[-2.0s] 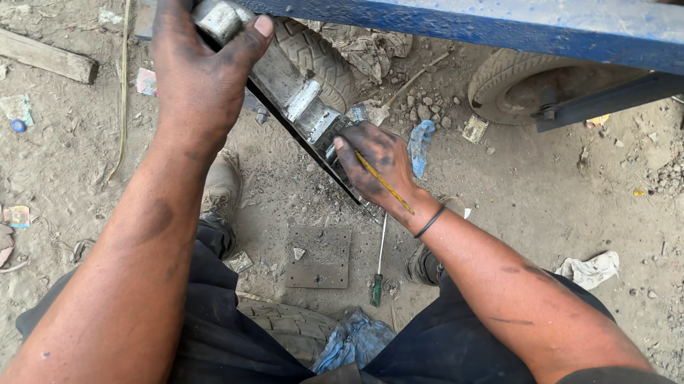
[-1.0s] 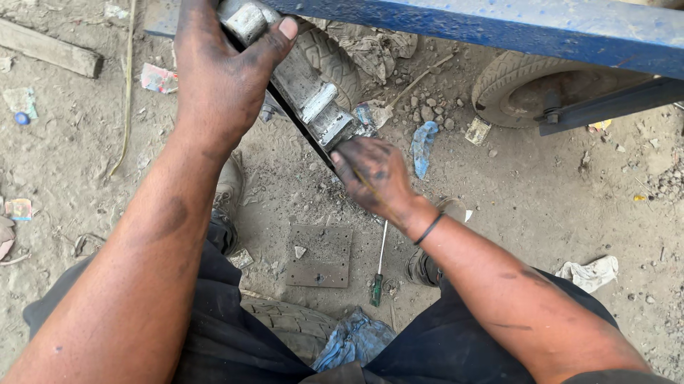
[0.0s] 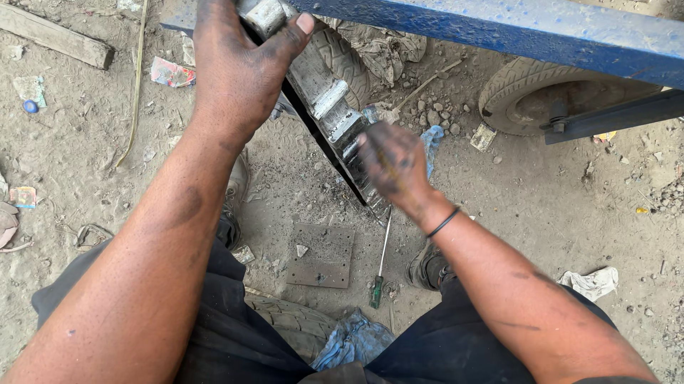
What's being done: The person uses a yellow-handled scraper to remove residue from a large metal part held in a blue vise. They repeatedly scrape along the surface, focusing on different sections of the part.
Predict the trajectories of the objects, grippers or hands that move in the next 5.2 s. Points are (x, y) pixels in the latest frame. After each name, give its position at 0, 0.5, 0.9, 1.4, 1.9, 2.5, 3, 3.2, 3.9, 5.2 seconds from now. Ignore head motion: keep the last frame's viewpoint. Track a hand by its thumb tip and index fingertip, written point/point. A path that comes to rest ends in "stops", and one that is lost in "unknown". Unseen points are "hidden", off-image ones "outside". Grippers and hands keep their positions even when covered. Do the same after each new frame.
yellow scraper blade: (389, 171) (387, 171) (386, 171) hidden hidden hidden (395, 184) (395, 181) (401, 173) hidden
left hand: (309, 25)/outside (311, 29)/outside (310, 28)/outside (310, 27)/outside (322, 28)/outside (309, 23)/(276, 7) (313, 16)/(284, 3) (312, 15)/(289, 6) (306, 22)/(287, 4) (310, 19)/(282, 3)
right hand: (359, 138)/(361, 149) (357, 139)/(360, 149) (360, 138)/(364, 151) (355, 144)/(353, 148) (351, 150)/(350, 160) (352, 147)/(353, 150) (354, 144)/(353, 145) (350, 144)/(349, 150) (358, 137)/(357, 142) (351, 146)/(353, 154)

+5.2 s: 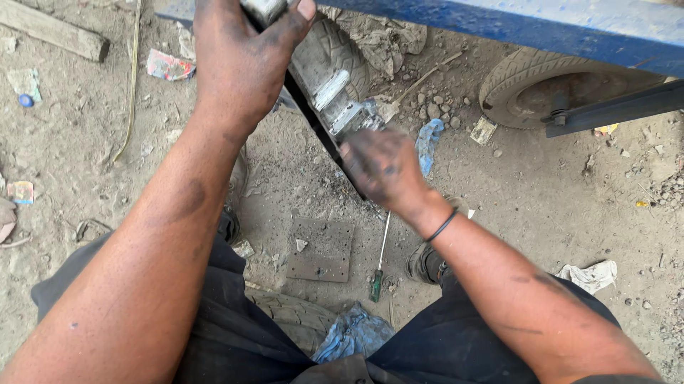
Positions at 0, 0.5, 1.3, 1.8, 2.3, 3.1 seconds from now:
yellow scraper blade: hidden (405, 166) (424, 141) (426, 136) (427, 138) (420, 143)
right hand: (351, 141)/(352, 149) (357, 128)/(357, 130) (378, 120)/(371, 133) (374, 129)/(372, 145) (378, 130)/(368, 138) (375, 131)/(367, 139)

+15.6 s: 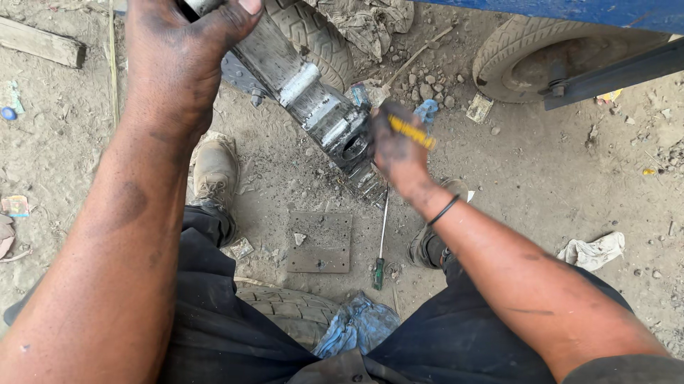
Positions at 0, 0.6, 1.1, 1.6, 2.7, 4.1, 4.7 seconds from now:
large grey metal casing: hidden (291, 75) (283, 77) (289, 74) (288, 74) (291, 90) (283, 86)
yellow scraper blade: (406, 129) (393, 144) (396, 140) (402, 132) (401, 131) (424, 108) (416, 125)
right hand: (371, 105)/(366, 114) (360, 123)/(360, 136) (362, 120)/(356, 131) (364, 120)/(356, 128) (363, 118)/(354, 128) (383, 115)/(380, 129) (376, 132)/(371, 147)

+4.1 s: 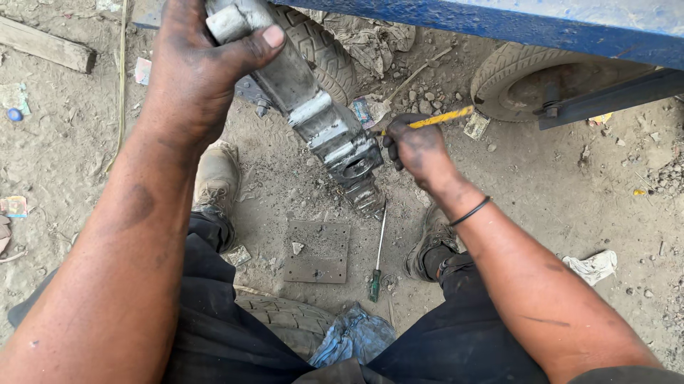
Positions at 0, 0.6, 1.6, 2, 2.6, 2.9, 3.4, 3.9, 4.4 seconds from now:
large grey metal casing: (302, 101) (296, 98) (272, 98) (264, 99) (271, 97) (275, 103) (270, 104) (275, 105) (279, 106)
yellow scraper blade: (427, 122) (419, 137) (377, 167) (393, 161) (412, 143) (414, 137) (410, 141) (410, 145) (404, 138)
left hand: (277, 43)/outside (239, 50)/outside outside outside outside outside outside outside outside
right hand: (388, 126)/(384, 140) (380, 143)/(375, 157) (345, 161)/(335, 155) (358, 150)/(356, 164) (372, 140)/(365, 151) (372, 137)/(368, 147) (370, 141)/(367, 153) (368, 142)/(363, 149) (363, 129)/(357, 138)

